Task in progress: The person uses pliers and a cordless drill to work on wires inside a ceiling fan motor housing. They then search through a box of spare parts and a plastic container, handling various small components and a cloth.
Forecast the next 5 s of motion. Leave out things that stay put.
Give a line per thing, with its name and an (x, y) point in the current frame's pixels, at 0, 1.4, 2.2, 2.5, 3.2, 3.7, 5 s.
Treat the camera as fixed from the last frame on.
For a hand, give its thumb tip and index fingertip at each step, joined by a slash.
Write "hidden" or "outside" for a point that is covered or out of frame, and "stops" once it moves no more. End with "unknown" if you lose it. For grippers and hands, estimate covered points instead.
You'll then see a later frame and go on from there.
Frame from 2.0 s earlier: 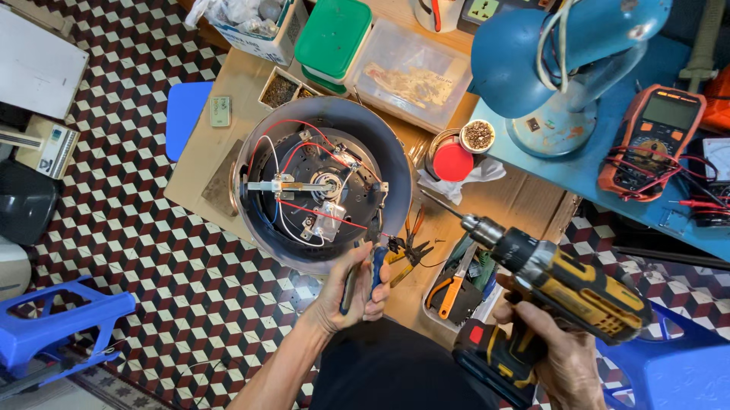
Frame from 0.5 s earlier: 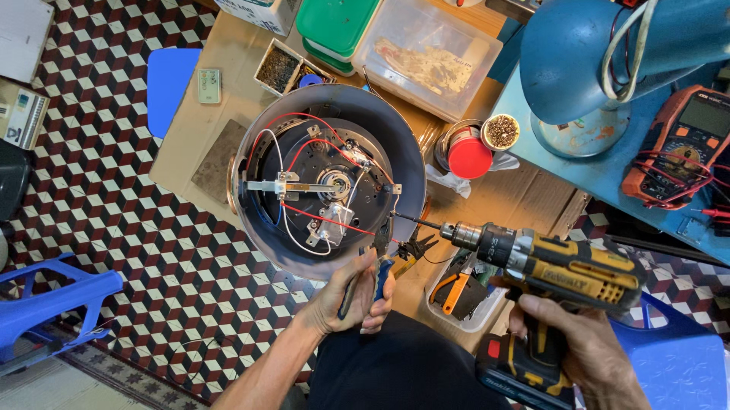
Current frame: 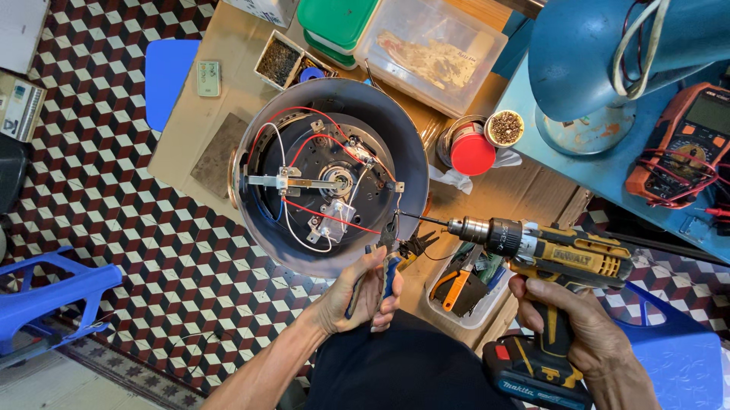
yellow and black cordless drill: (553, 268) (533, 285) (535, 213) (538, 220) stops
blue-handled pliers: (380, 262) (376, 260) (382, 269) (386, 267) (385, 265) (389, 274) (390, 289)
left hand: (376, 248)/(393, 293) (372, 238)/(390, 279) (376, 247)/(397, 289) (382, 248)/(401, 286) (380, 246)/(402, 284) (381, 258)/(409, 298) (389, 280)/(404, 319)
right hand: (530, 284)/(519, 279) (516, 296)/(507, 281) (525, 224)/(534, 227) (439, 212)/(425, 212) (422, 208)/(413, 207) (444, 210)/(428, 200) (520, 145)/(523, 143)

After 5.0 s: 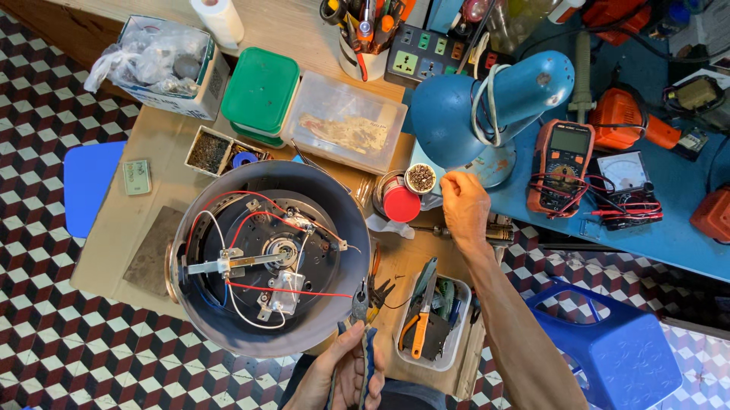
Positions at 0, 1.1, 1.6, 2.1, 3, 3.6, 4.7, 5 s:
blue-handled pliers: (357, 336) (384, 319) (402, 315) (383, 315) (394, 338) (423, 319) (391, 325) (381, 323)
long red wire: (291, 290) (291, 290) (291, 290) (291, 290) (291, 290) (291, 290) (279, 274) (282, 269)
left hand: (355, 327)/(377, 364) (391, 315)/(401, 347) (412, 330)/(409, 349) (397, 320)/(391, 337) (408, 351)/(403, 367) (318, 339)/(323, 333) (332, 270)/(330, 276) (333, 269)/(333, 280)
right hand: (444, 180)/(446, 178) (438, 247)/(425, 244) (431, 270)/(412, 269) (392, 270)/(384, 268) (401, 322)/(370, 328) (414, 333)/(403, 332) (391, 343)/(382, 350) (384, 344)/(383, 362)

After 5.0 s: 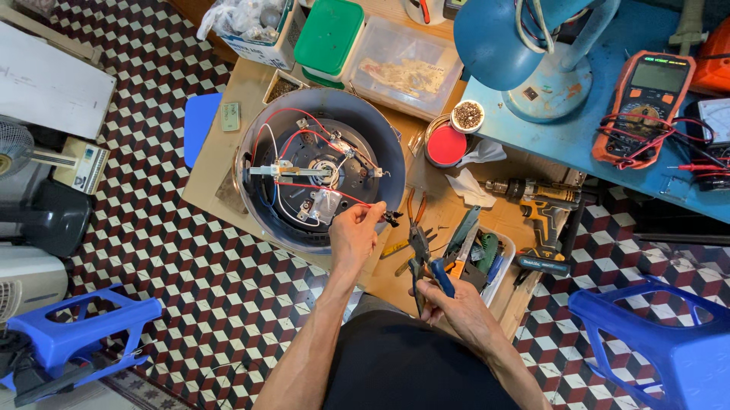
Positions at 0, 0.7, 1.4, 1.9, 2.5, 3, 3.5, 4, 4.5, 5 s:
blue-handled pliers: (423, 264) (416, 260) (416, 259) (418, 254) (424, 255) (415, 253) stops
long red wire: (331, 190) (332, 191) (331, 191) (330, 199) (328, 200) (329, 199) (324, 200) stops
left hand: (381, 205)/(382, 218) (387, 203)/(389, 214) (387, 203)/(390, 219) (384, 209)/(392, 221) (382, 209)/(391, 209) (386, 208)/(392, 208) (384, 212)/(392, 209) (385, 213)/(390, 209) (390, 217)/(391, 210) (385, 213)/(386, 211)
right hand: (423, 282)/(421, 301) (416, 281)/(414, 297) (414, 277)/(411, 293) (416, 271)/(411, 286) (422, 271)/(423, 291) (415, 276)/(413, 280) (411, 263)/(408, 263) (418, 276)/(415, 275) (412, 270)/(411, 273) (408, 275)/(413, 278)

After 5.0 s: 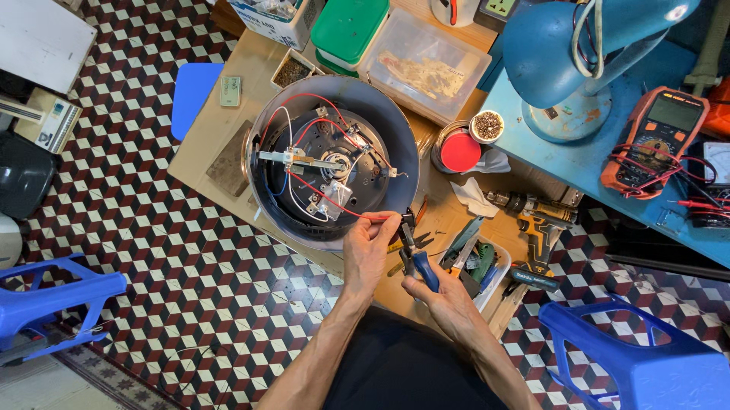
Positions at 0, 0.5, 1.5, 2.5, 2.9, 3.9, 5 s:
small black power socket: (407, 220) (408, 215) (406, 212) (398, 201) (383, 210) (400, 213) (399, 210)
long red wire: (339, 205) (339, 205) (337, 204) (340, 191) (353, 153) (356, 161) (360, 165)
left hand: (393, 218)/(394, 216) (395, 221)/(397, 221) (393, 223)/(396, 221) (389, 209)/(391, 204) (366, 204)/(386, 206) (384, 203)/(392, 213) (406, 254)/(411, 241)
right hand: (407, 282)/(411, 285) (413, 283)/(409, 269) (413, 282)/(410, 270) (421, 293)/(414, 274) (434, 293)/(420, 261) (424, 277)/(408, 262) (409, 273)/(425, 237)

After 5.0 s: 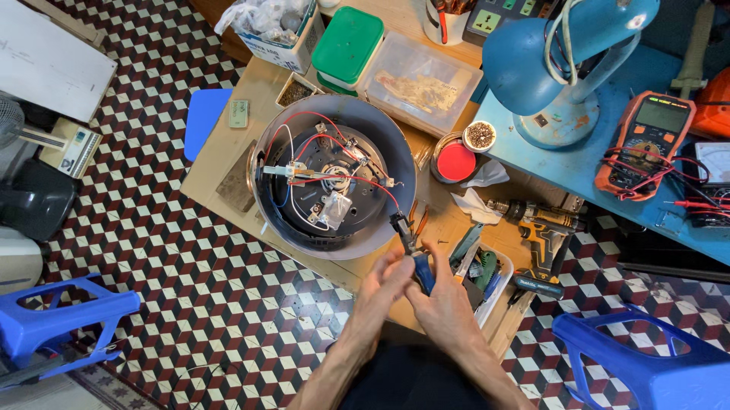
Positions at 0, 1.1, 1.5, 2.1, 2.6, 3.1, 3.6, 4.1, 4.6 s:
yellow and black cordless drill: (545, 225) (534, 227) (595, 286) (520, 283) (516, 275) (517, 276) (529, 270) stops
blue-handled pliers: (416, 256) (367, 285) (378, 269) (379, 264) (379, 261) (379, 260) (383, 259) stops
small black power socket: (398, 221) (374, 245) (385, 232) (390, 229) (390, 229) (390, 229) (396, 230) stops
long red wire: (359, 179) (347, 179) (348, 172) (346, 179) (346, 178) (346, 179) (350, 185) (339, 198) (341, 196)
left hand: (405, 263)/(410, 251) (381, 290)/(389, 295) (391, 272)/(400, 282) (393, 267)/(398, 274) (394, 265)/(395, 282) (395, 265)/(394, 284) (402, 271)/(396, 283) stops
right hand: (409, 282)/(425, 246) (514, 246)/(534, 240) (563, 305)/(574, 290) (493, 300)/(494, 289) (492, 298)/(498, 283) (490, 295)/(494, 279) (511, 297)/(511, 289) (499, 283)/(498, 279) (503, 281)/(501, 277)

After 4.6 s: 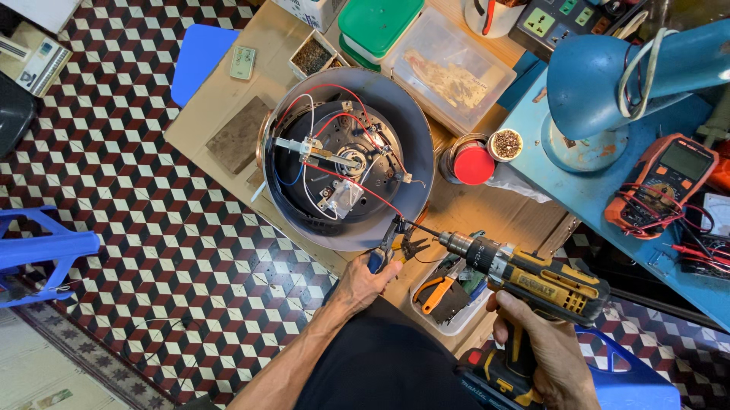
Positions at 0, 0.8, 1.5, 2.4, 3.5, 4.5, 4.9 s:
yellow and black cordless drill: (530, 292) (529, 293) (536, 301) (557, 351) (548, 347) (550, 393) (551, 294)
blue-handled pliers: (382, 251) (381, 250) (386, 249) (399, 246) (381, 251) stops
long red wire: (354, 183) (344, 192) (367, 193) stops
left hand: (397, 266)/(386, 276) (396, 263)/(380, 276) (397, 264)/(383, 274) (405, 255)/(396, 259) (455, 244)/(454, 244) (539, 168)/(533, 153) (383, 285)/(387, 278)
right hand: (502, 297)/(499, 292) (504, 299)/(500, 293) (512, 304)/(508, 289) (540, 349)/(531, 334) (533, 350)/(531, 336) (531, 380)/(527, 370) (547, 287)/(538, 279)

